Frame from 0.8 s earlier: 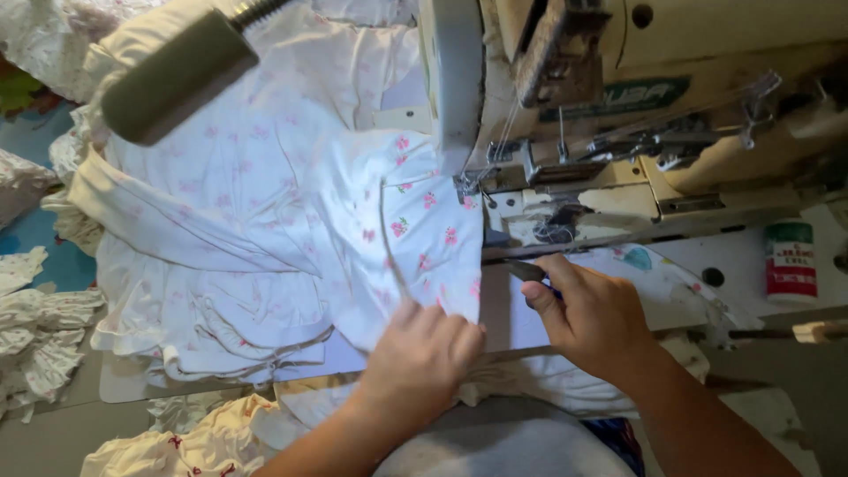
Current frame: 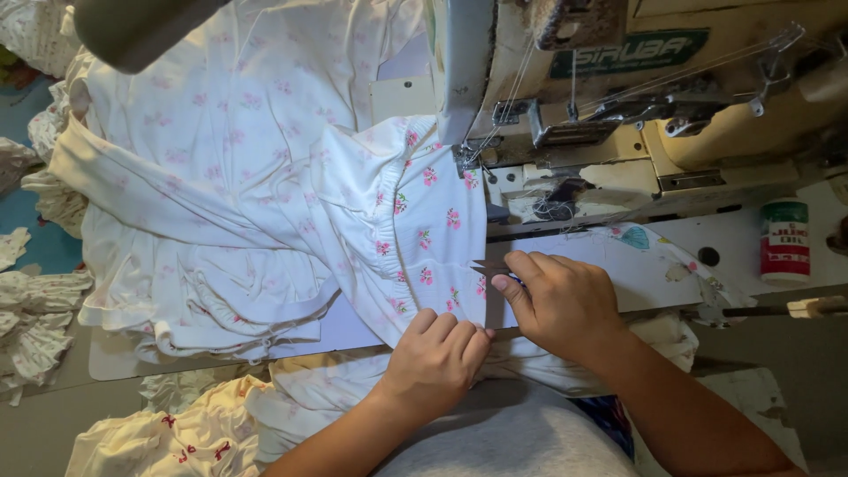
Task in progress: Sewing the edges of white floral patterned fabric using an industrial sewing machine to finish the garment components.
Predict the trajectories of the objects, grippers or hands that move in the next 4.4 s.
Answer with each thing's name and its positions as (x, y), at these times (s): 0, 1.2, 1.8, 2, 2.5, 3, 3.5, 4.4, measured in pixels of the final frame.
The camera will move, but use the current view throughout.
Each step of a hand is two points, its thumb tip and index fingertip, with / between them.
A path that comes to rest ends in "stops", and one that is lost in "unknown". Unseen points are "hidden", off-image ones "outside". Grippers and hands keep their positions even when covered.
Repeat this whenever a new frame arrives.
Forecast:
white floral garment: (391, 228) (389, 235) (385, 222) (382, 220) (374, 185) (362, 182) (358, 170) (351, 158)
blue-handled thread snips: (498, 269) (612, 136) (618, 143) stops
left hand: (491, 330)/(467, 354) (499, 333)/(469, 360) (430, 181)/(430, 153) (433, 184)/(430, 144) (417, 130)/(417, 95) (415, 97)/(428, 99) (437, 116)/(441, 99) (428, 85)/(421, 77)
right hand: (501, 278)/(518, 274) (599, 181)/(598, 154) (495, 313)/(482, 303) (496, 325)/(486, 314) (488, 263)/(468, 253) (488, 243)/(461, 242) (485, 245)/(461, 242) (494, 221)/(463, 209)

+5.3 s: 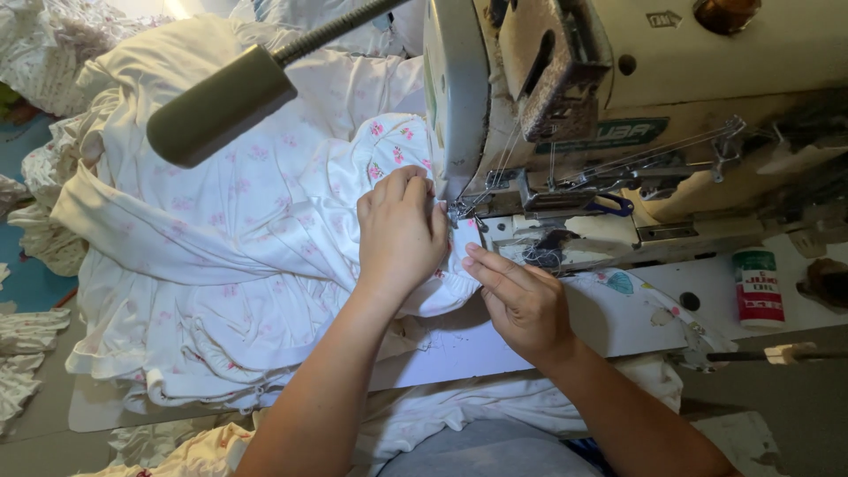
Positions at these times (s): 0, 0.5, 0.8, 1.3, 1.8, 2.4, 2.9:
white floral garment: (355, 219) (350, 215) (350, 215) (351, 215) (336, 199) (339, 212) (339, 230)
blue-handled thread snips: (606, 205) (606, 205) (606, 205) (606, 205) (602, 187) (463, 249) hidden
left hand: (439, 207)/(430, 200) (438, 207)/(430, 197) (435, 206)/(428, 201) (423, 201)/(420, 181) (423, 202)/(409, 178) (383, 220)/(392, 246) (423, 303)/(409, 302)
right hand: (484, 275)/(462, 266) (482, 274)/(460, 263) (490, 275)/(464, 260) (457, 323)/(448, 299) (589, 194)/(595, 206) (453, 258)/(486, 265) (573, 225)/(585, 216)

